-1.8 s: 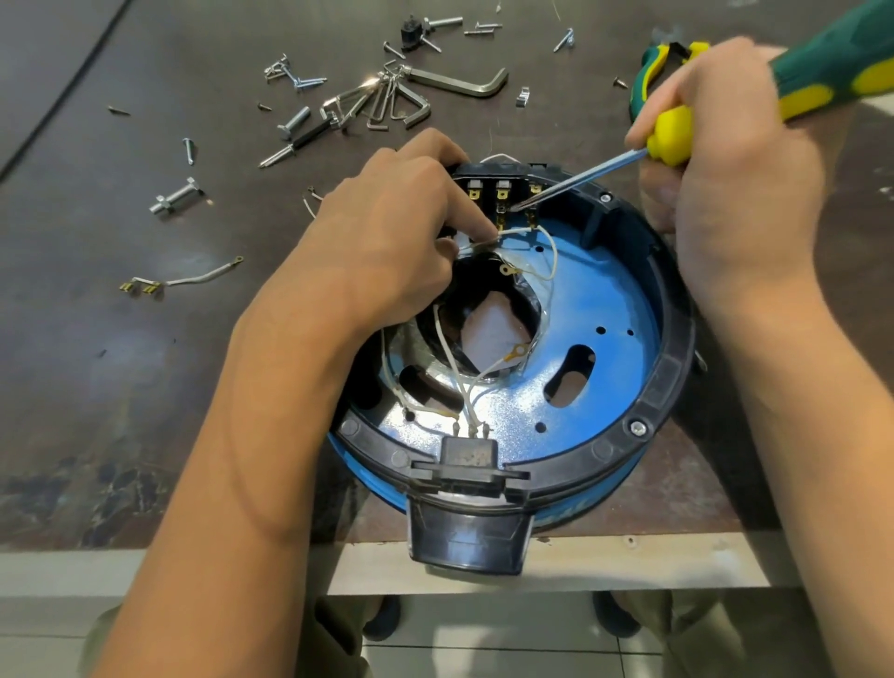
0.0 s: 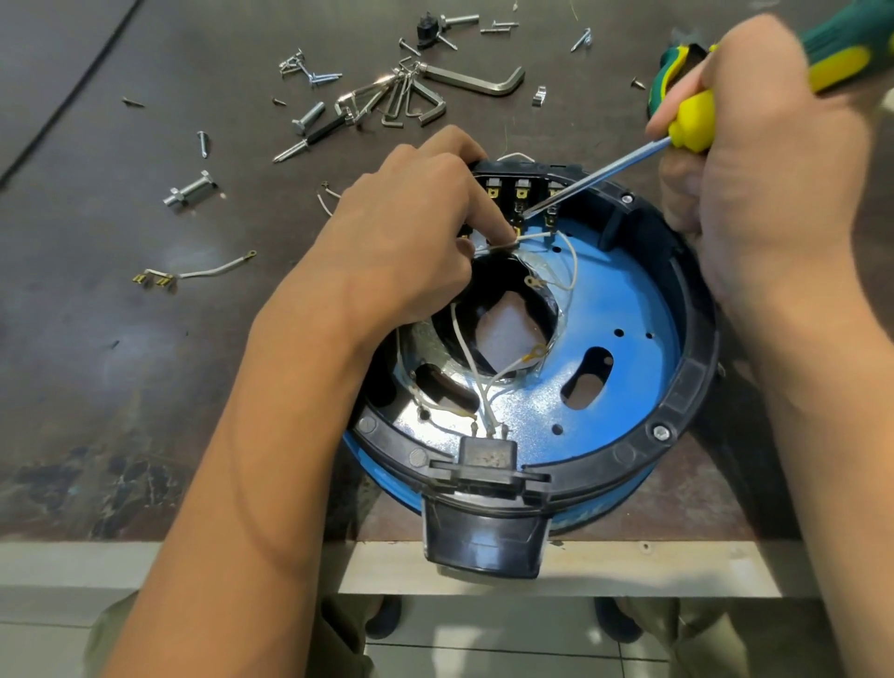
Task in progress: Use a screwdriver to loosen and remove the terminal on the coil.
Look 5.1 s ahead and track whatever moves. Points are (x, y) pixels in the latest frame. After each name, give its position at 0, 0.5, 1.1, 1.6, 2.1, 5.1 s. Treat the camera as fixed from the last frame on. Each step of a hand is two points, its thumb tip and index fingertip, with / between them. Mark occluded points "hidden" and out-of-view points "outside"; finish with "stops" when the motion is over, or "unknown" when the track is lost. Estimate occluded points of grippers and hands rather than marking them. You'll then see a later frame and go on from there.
green and yellow screwdriver: hidden (729, 117) hidden hidden hidden (815, 132)

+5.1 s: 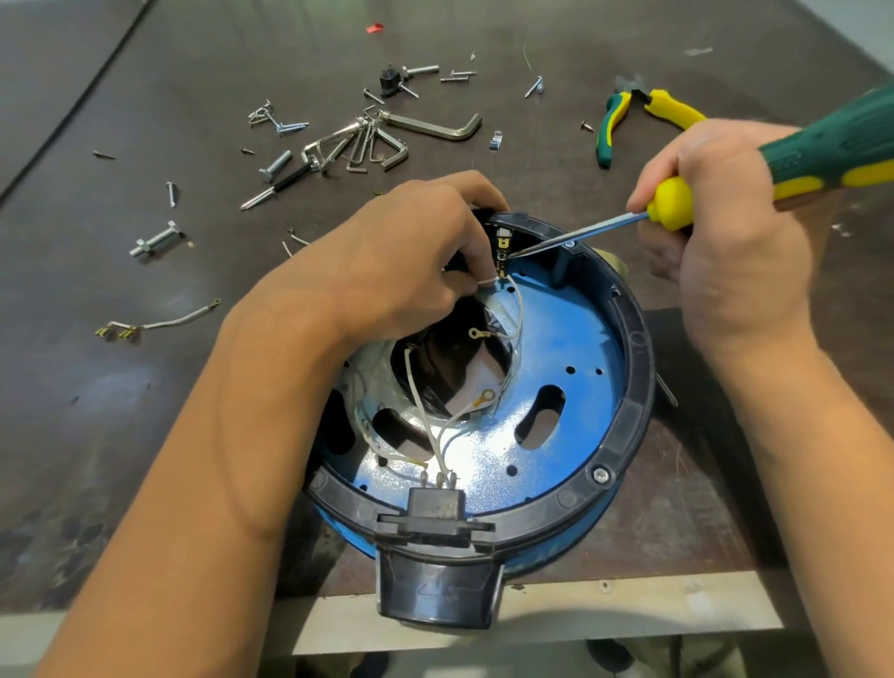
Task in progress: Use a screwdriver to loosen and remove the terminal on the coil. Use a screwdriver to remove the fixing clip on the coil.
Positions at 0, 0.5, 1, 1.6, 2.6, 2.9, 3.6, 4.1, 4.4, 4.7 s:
green and yellow screwdriver: (719, 189) (708, 160) hidden hidden (755, 173) (821, 210) (761, 311) (720, 310) (592, 334) (611, 286)
round blue and black cooker base: (478, 391) (479, 391) hidden hidden (465, 398) (465, 398) (453, 406) (393, 382) (287, 336) (292, 324)
white wire with brass terminals: (510, 281) (510, 282) hidden hidden (519, 277) (439, 237) (409, 248) stops
right hand: (692, 134)/(653, 198) (676, 118)/(651, 180) unknown

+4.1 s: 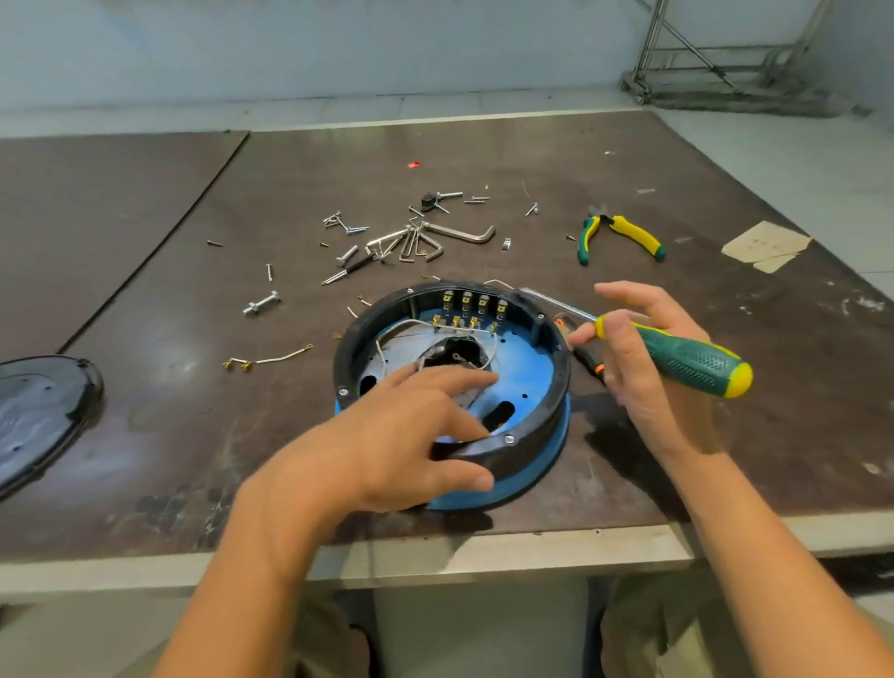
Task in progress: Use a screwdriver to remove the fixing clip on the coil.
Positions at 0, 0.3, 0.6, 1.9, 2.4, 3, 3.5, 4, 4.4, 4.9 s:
green and yellow screwdriver: (645, 341) (578, 355) (588, 331) (630, 326) (650, 323) (634, 326) (628, 323) (618, 323) (607, 324) (600, 324)
round blue and black cooker base: (453, 391) (390, 358) (387, 354) (380, 370) (421, 366) (405, 353) (400, 349) (399, 345) (397, 344) (411, 348)
left hand: (492, 475)/(493, 452) (382, 421)/(408, 373) (510, 355)/(479, 320) (483, 376)/(462, 325) (464, 437)/(493, 370) (483, 375)/(477, 336) (488, 370)/(475, 352) (478, 371)/(470, 349) (478, 374)/(469, 349) (477, 346)/(468, 382)
right hand: (615, 300)/(598, 285) (542, 338)/(543, 274) (559, 303)/(554, 275) (601, 307)/(581, 307) (629, 307)/(606, 325) (610, 309)/(593, 326) (603, 298)/(590, 314) (596, 285)/(586, 318) (575, 294)/(574, 322) (568, 294)/(563, 334)

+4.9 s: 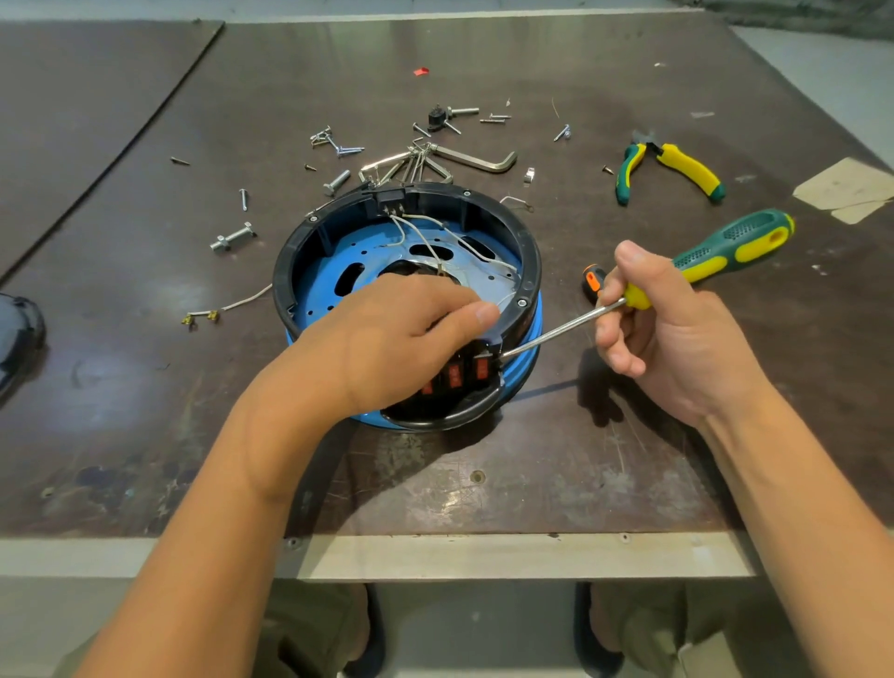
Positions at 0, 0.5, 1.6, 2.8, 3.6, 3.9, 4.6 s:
green and yellow screwdriver: (659, 284) (634, 275) (633, 280) (677, 275) (638, 273) (647, 267) (730, 244)
round blue and black cooker base: (408, 303) (408, 303) (411, 301) (413, 302) (417, 301) (415, 301) (428, 273)
left hand: (494, 306)/(478, 350) (499, 311)/(466, 357) (509, 321)/(508, 341) (512, 325)/(507, 338) (518, 323)/(504, 352) (513, 321)/(497, 347) (526, 270)/(492, 302)
right hand: (618, 240)/(608, 294) (592, 237)/(591, 287) (596, 244)/(596, 287) (628, 226)/(607, 291) (606, 223)/(594, 283) (618, 218)/(602, 279) (741, 197)/(690, 208)

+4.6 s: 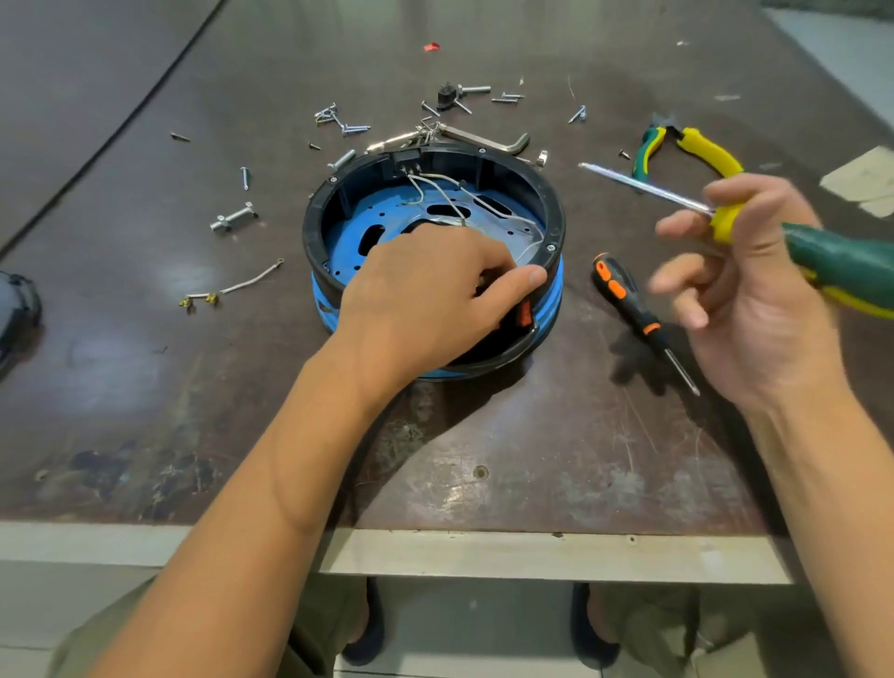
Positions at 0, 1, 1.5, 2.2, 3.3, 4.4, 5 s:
green and yellow screwdriver: (761, 235) (608, 308) (673, 258) (713, 263) (673, 256) (674, 262) (690, 269)
round blue and black cooker base: (434, 259) (441, 251) (442, 251) (455, 269) stops
small black and red switch: (525, 313) (542, 293) (598, 284) stops
left hand: (538, 258)/(501, 291) (514, 229)/(483, 274) (532, 285)/(506, 249) (515, 335)/(510, 295) (517, 335)/(509, 301) (510, 257)/(465, 308) (515, 264)/(449, 313)
right hand: (778, 183)/(719, 194) (546, 307)/(567, 287) (614, 242)/(636, 241) (663, 219)/(636, 268) (629, 216)/(627, 265) (634, 218)/(626, 273) (653, 218)/(627, 276)

